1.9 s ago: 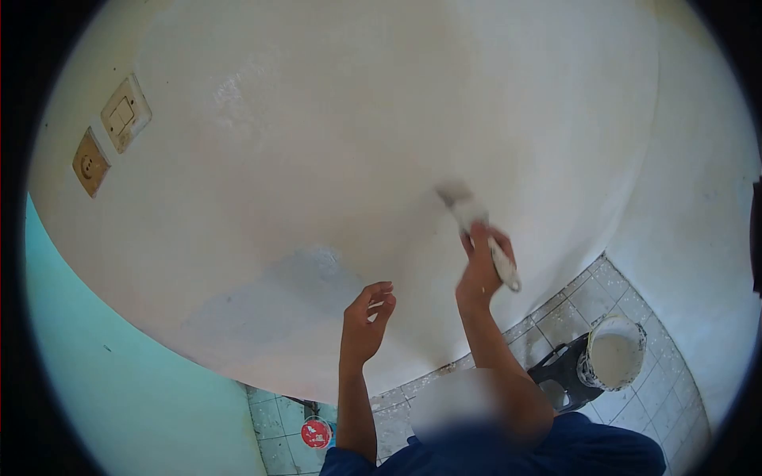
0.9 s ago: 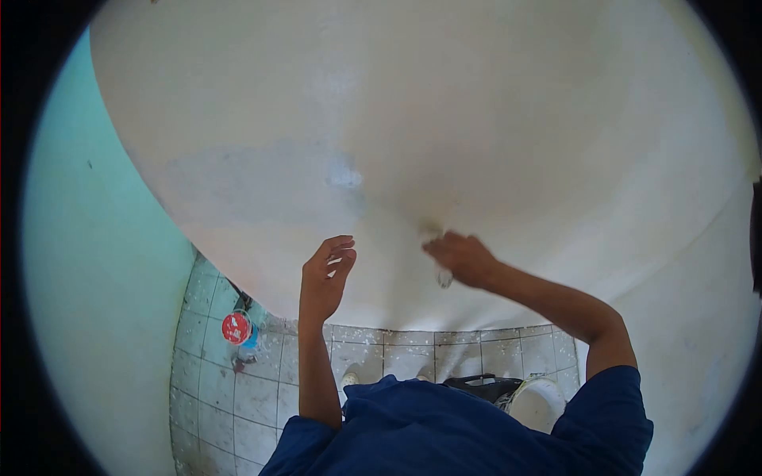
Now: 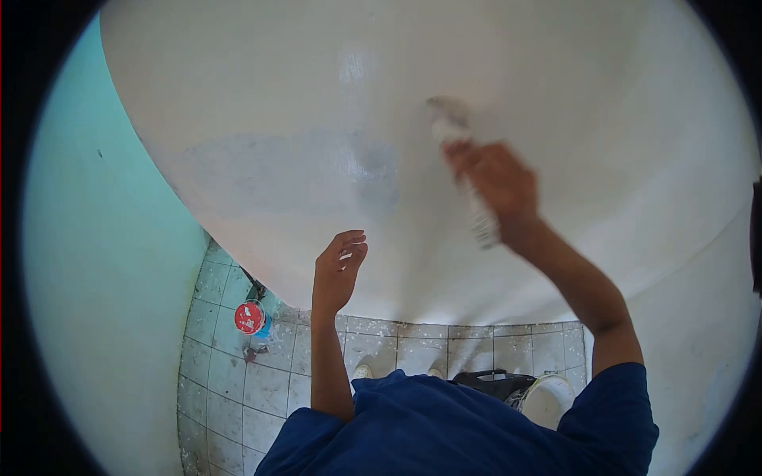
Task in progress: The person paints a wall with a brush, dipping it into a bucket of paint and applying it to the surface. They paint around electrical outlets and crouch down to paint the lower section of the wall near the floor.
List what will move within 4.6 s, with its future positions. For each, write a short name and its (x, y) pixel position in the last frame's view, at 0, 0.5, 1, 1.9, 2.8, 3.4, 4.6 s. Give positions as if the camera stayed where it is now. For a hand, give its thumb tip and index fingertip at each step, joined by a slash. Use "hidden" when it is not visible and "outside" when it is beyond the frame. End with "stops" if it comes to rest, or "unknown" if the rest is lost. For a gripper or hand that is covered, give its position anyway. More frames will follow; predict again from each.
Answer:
white paint-covered paintbrush: (460, 161) (434, 171) (395, 243) (562, 395) (543, 409) (573, 419) (470, 229)
left hand: (364, 245)/(361, 233) (346, 251)/(345, 238) (334, 240)/(334, 228) (478, 332)/(480, 323) (530, 419)/(533, 401) (544, 403)/(539, 393) (383, 238)/(389, 231)
right hand: (461, 182)/(446, 160) (430, 181)/(417, 151) (404, 253)/(384, 236) (566, 396)/(569, 396) (540, 407)/(541, 406) (578, 422)/(576, 418) (479, 227)/(477, 244)

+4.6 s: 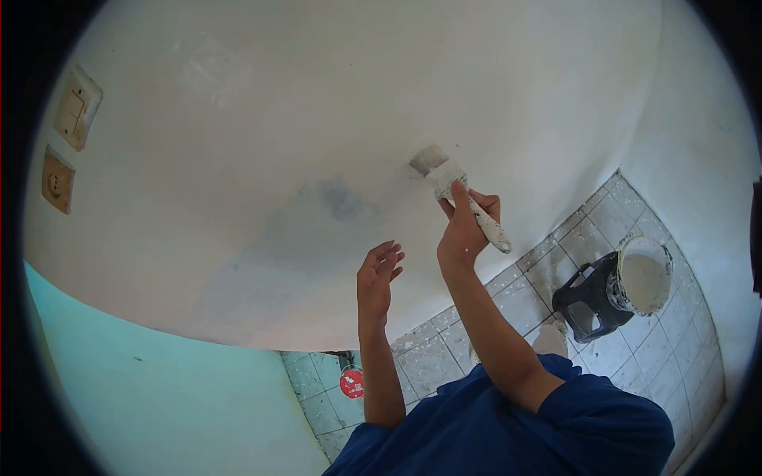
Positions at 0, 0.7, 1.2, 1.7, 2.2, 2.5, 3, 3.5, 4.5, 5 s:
white paint-covered paintbrush: (456, 192) (433, 212) (419, 215) (417, 209) (412, 201) (412, 209) (428, 204) (462, 162) (509, 207) (518, 201)
left hand: (393, 256)/(394, 245) (384, 257)/(386, 246) (381, 257)/(383, 244) (379, 261)/(380, 249) (383, 265)/(385, 253) (366, 267)/(368, 256) (368, 266)/(370, 255) (386, 258)/(387, 248) (403, 246)/(402, 235) (435, 219)/(430, 209)
right hand: (461, 184)/(473, 199) (437, 204)/(449, 218) (422, 207)/(432, 216) (422, 203)/(434, 216) (417, 200)/(431, 216) (415, 202)/(428, 216) (434, 202)/(446, 214) (467, 167)/(478, 182) (508, 197)/(516, 202) (517, 195)/(527, 201)

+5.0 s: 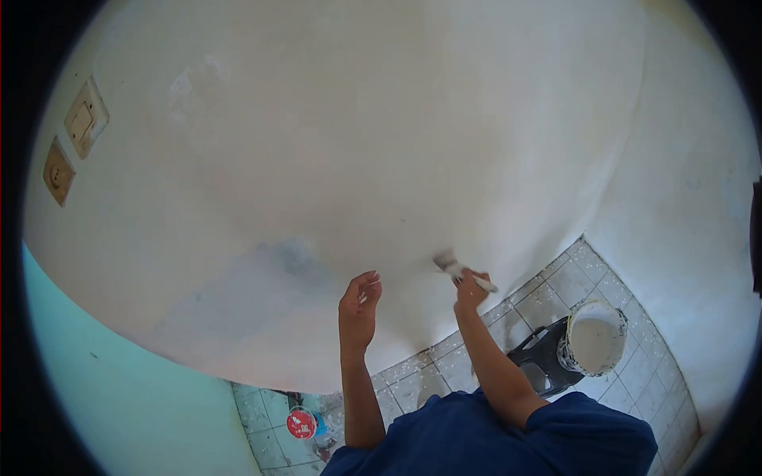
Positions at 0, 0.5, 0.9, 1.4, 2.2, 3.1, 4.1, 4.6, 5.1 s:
white paint-covered paintbrush: (464, 273) (437, 253) (427, 237) (420, 306) (438, 251) (298, 165) (279, 220) (536, 333) (608, 375)
left hand: (377, 287)/(375, 277) (344, 311)/(342, 303) (329, 324)/(327, 313) (312, 344)/(310, 336) (317, 320)/(315, 308) (294, 328)/(290, 314) (290, 343)/(289, 334) (391, 334)/(391, 323) (567, 352)/(560, 338)
right hand: (464, 266)/(473, 272) (438, 249)/(448, 259) (435, 234)/(448, 243) (420, 301)/(426, 307) (441, 242)/(450, 246) (298, 147)/(326, 159) (279, 221)/(290, 233) (539, 329)/(544, 335) (611, 372)/(612, 378)

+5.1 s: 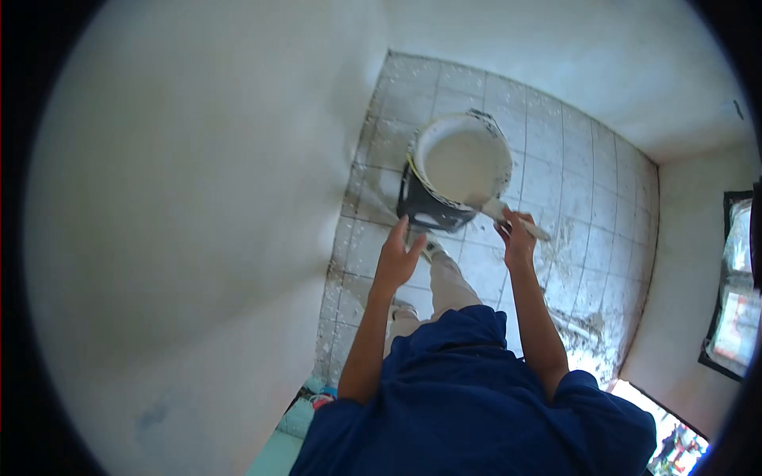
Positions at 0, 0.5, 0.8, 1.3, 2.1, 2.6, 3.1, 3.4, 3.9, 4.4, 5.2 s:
white paint-covered paintbrush: (505, 215) (474, 161) (454, 166) (494, 180) (449, 116) (251, 217) (265, 313) (285, 301) (235, 307) (235, 302) (210, 333)
left hand: (423, 238)/(404, 219) (457, 203)/(437, 181) (450, 204)/(435, 182) (446, 207)/(433, 183) (348, 272)/(332, 270) (265, 377)/(251, 364) (268, 409)/(257, 398) (267, 390)/(258, 380) (253, 373)/(247, 363) (259, 382)/(254, 372) (249, 383)/(244, 373)
right hand: (507, 212)/(514, 215) (470, 163)/(471, 158) (453, 172)/(453, 168) (489, 180)/(490, 179) (458, 109)/(452, 107) (250, 205)/(249, 192) (266, 314)/(266, 297) (284, 299)/(284, 280) (234, 310)/(234, 295) (229, 302)/(233, 287) (209, 338)/(210, 319)

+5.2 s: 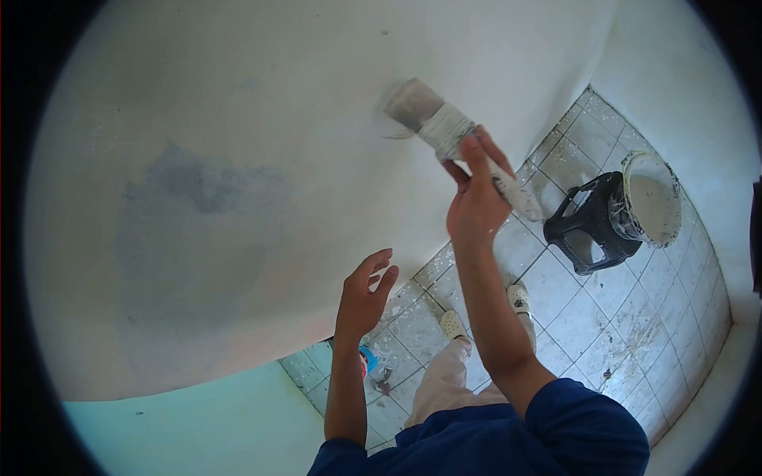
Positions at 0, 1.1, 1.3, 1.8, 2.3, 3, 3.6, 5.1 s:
white paint-covered paintbrush: (462, 143) (424, 195) (395, 203) (383, 220) (400, 234) (394, 246) (558, 274) (667, 240)
left hand: (394, 267)/(389, 253) (367, 302)/(363, 286) unknown
right hand: (471, 141)/(474, 131) (430, 187)/(435, 178) (399, 204)/(407, 193) (389, 225)/(396, 204) (401, 227)/(405, 221) (397, 241)/(400, 232) (562, 273)/(565, 268) (666, 239)/(666, 237)

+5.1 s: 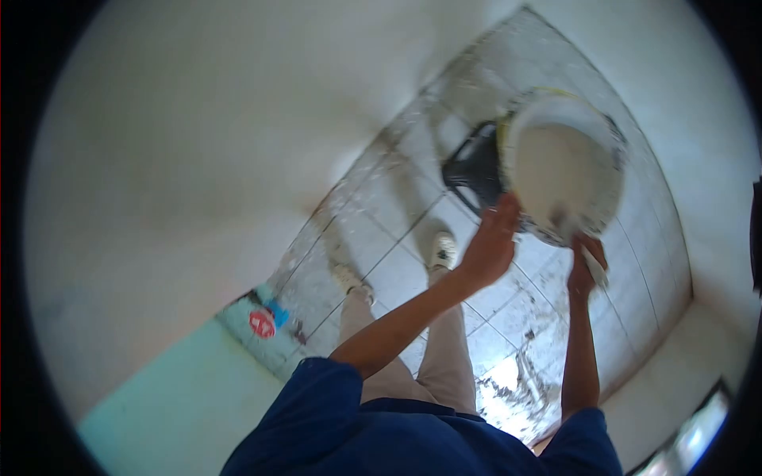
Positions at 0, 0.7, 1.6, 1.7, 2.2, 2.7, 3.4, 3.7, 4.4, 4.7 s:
white paint-covered paintbrush: (579, 243) (407, 237) (247, 221) (249, 211) (231, 221) (254, 216) (218, 249) (296, 228) (259, 237) (250, 236)
left hand: (507, 242)/(514, 204) (321, 285)/(316, 262) (280, 230)/(280, 224) (275, 231)/(275, 226) (269, 230)/(268, 225) (262, 239)/(261, 235) (256, 244)/(255, 239) (248, 251)/(247, 247) stops
right hand: (576, 240)/(578, 237) (418, 253)/(425, 234) (246, 223)/(250, 215) (248, 212)/(253, 206) (228, 224)/(232, 216) (250, 215)/(254, 207) (215, 253)/(218, 243) (290, 222)/(293, 219) (257, 235)/(259, 231) (249, 239)/(251, 235)

